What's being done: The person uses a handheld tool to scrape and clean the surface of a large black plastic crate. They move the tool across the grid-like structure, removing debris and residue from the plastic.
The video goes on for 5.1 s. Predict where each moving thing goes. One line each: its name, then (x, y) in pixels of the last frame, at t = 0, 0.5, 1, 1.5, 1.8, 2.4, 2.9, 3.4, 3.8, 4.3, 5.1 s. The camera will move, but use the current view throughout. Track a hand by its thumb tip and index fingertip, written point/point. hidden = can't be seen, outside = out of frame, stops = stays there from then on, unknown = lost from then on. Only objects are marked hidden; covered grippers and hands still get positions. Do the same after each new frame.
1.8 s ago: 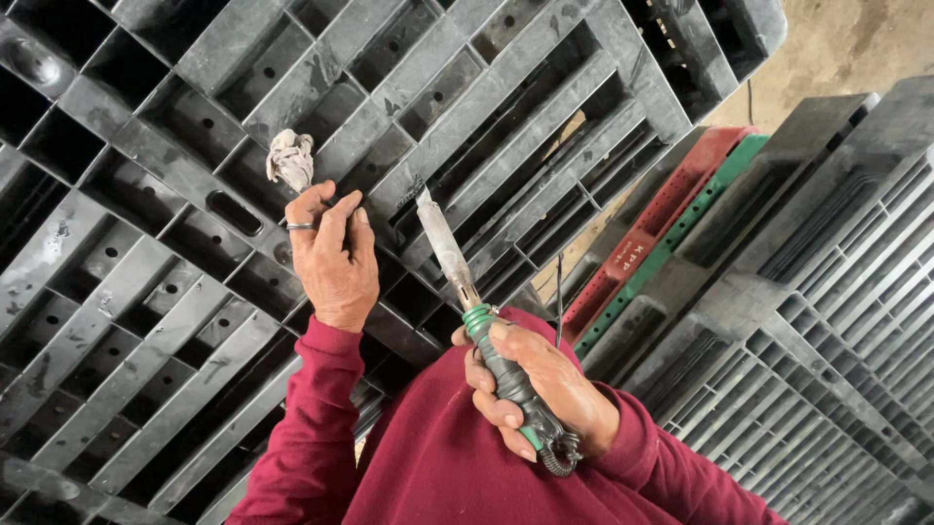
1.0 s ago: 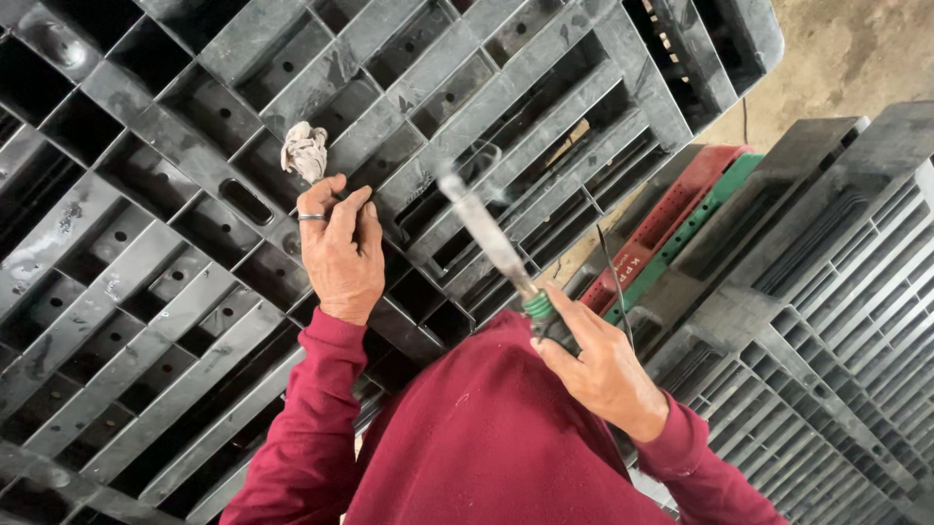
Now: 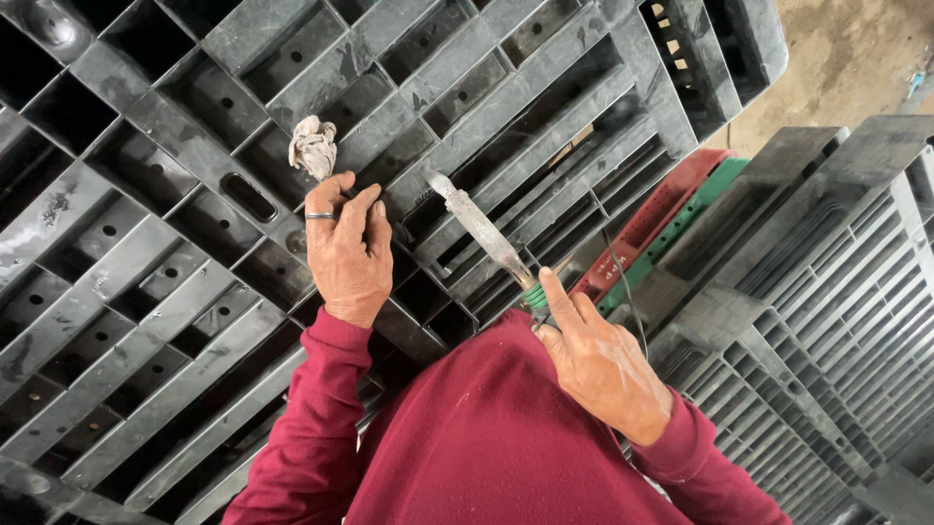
green-handled soldering iron: (528, 284) (534, 281) (538, 284) (528, 290) (529, 293) (527, 303) (529, 295) (534, 287) (544, 271) (544, 283) (533, 294)
right hand: (540, 336)/(548, 270) (543, 332)/(554, 267) (547, 336)/(556, 273) (539, 339)/(548, 275) (539, 340)/(545, 278) (537, 349)/(544, 287) (542, 343)/(548, 281) (543, 334)/(553, 272) (554, 321)/(562, 257) (557, 334)/(560, 267) (546, 342)/(549, 276)

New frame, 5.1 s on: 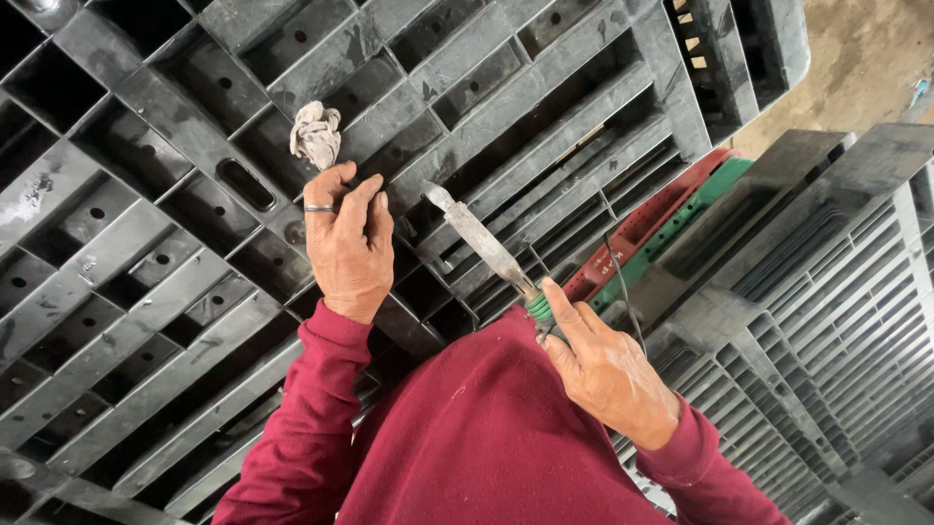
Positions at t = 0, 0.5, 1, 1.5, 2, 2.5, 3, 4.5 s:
green-handled soldering iron: (531, 296) (529, 298) (529, 301) (535, 289) (549, 274) (555, 291) (581, 254) (562, 247)
left hand: (382, 198)/(376, 181) (378, 197)/(373, 178) (379, 196)/(375, 178) (379, 197)/(375, 179) (378, 196)/(374, 180) (372, 199)/(368, 184) (342, 224)/(335, 209) (383, 251)/(359, 245)
right hand: (542, 345)/(549, 279) (543, 346)/(547, 280) (540, 351)/(546, 283) (545, 342)/(555, 272) (559, 324)/(568, 257) (577, 334)/(571, 270) (610, 284)/(587, 235) (592, 281)/(565, 223)

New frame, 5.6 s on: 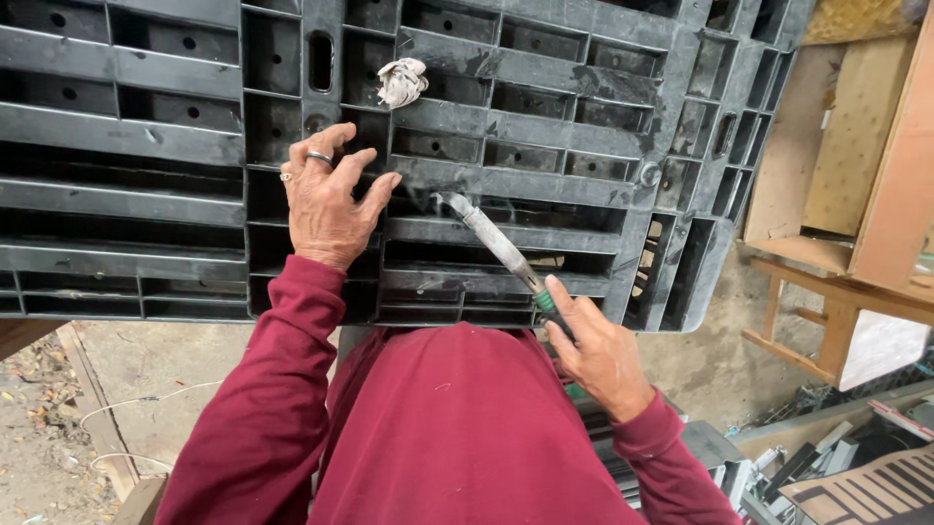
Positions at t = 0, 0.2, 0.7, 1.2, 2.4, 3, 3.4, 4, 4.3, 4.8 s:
green-handled soldering iron: (537, 289) (533, 292) (517, 305) (499, 305) (451, 294) (475, 291) (452, 299) (468, 301) (477, 299) (450, 300)
crumpled off-white rag: (401, 83) (401, 83) (401, 83) (401, 83) (401, 83) (401, 83) (400, 59) (385, 137) (353, 149) (349, 147)
left hand: (396, 181)/(372, 158) (395, 182)/(371, 159) (393, 183)/(372, 159) (386, 175)/(374, 152) (375, 175)/(370, 148) (383, 144)/(375, 89) (411, 84)/(424, 66) (404, 120)/(407, 107) (377, 140)/(378, 128) (374, 139)/(377, 130)
right hand: (550, 327)/(551, 277) (543, 330)/(547, 277) (521, 347)/(536, 287) (491, 346)/(514, 300) (437, 332)/(475, 291) (461, 326)/(496, 286) (433, 340)/(474, 295) (451, 338)/(492, 298) (463, 334)/(501, 296) (430, 341)/(471, 294)

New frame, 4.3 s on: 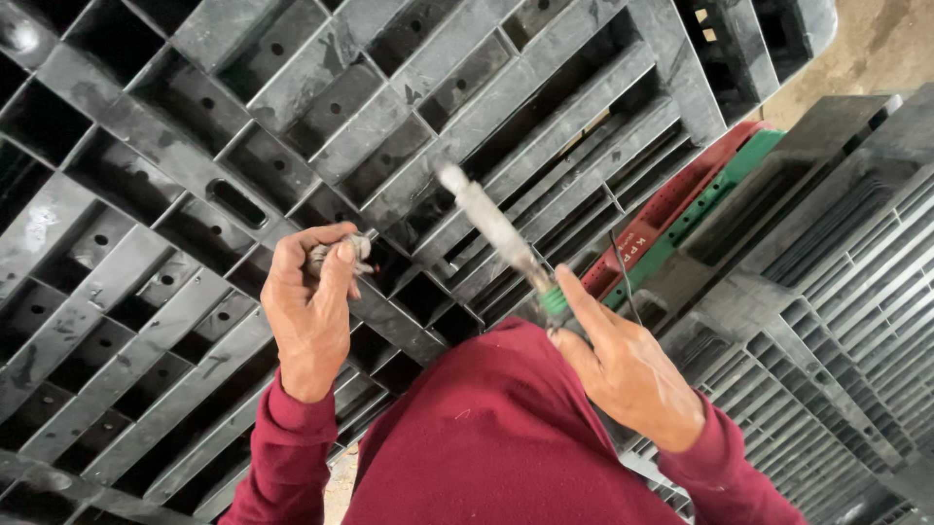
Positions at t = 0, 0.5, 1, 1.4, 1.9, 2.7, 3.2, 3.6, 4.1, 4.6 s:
green-handled soldering iron: (546, 290) (522, 311) (534, 294) (538, 285) (530, 295) (534, 304) (550, 325) (554, 303) (563, 259) (560, 259)
crumpled off-white rag: (341, 255) (338, 256) (342, 250) (356, 235) (360, 229) (338, 170) (323, 127) (335, 248) (345, 255) (347, 253)
left hand: (346, 247)/(338, 230) (343, 248)/(339, 229) (357, 251)/(345, 231) (356, 251)/(352, 215) (372, 241)/(359, 209) (366, 223)/(364, 209) (344, 119)/(332, 115) (336, 251)/(324, 245) (350, 251)/(332, 250) (354, 248)/(334, 249)
right hand: (556, 336)/(566, 267) (533, 363)/(537, 289) (541, 344)/(551, 272) (551, 332)/(557, 262) (541, 346)/(547, 275) (538, 358)/(546, 301) (553, 371)/(566, 328) (592, 349)/(577, 298) (648, 273)/(586, 241) (641, 268)/(584, 245)

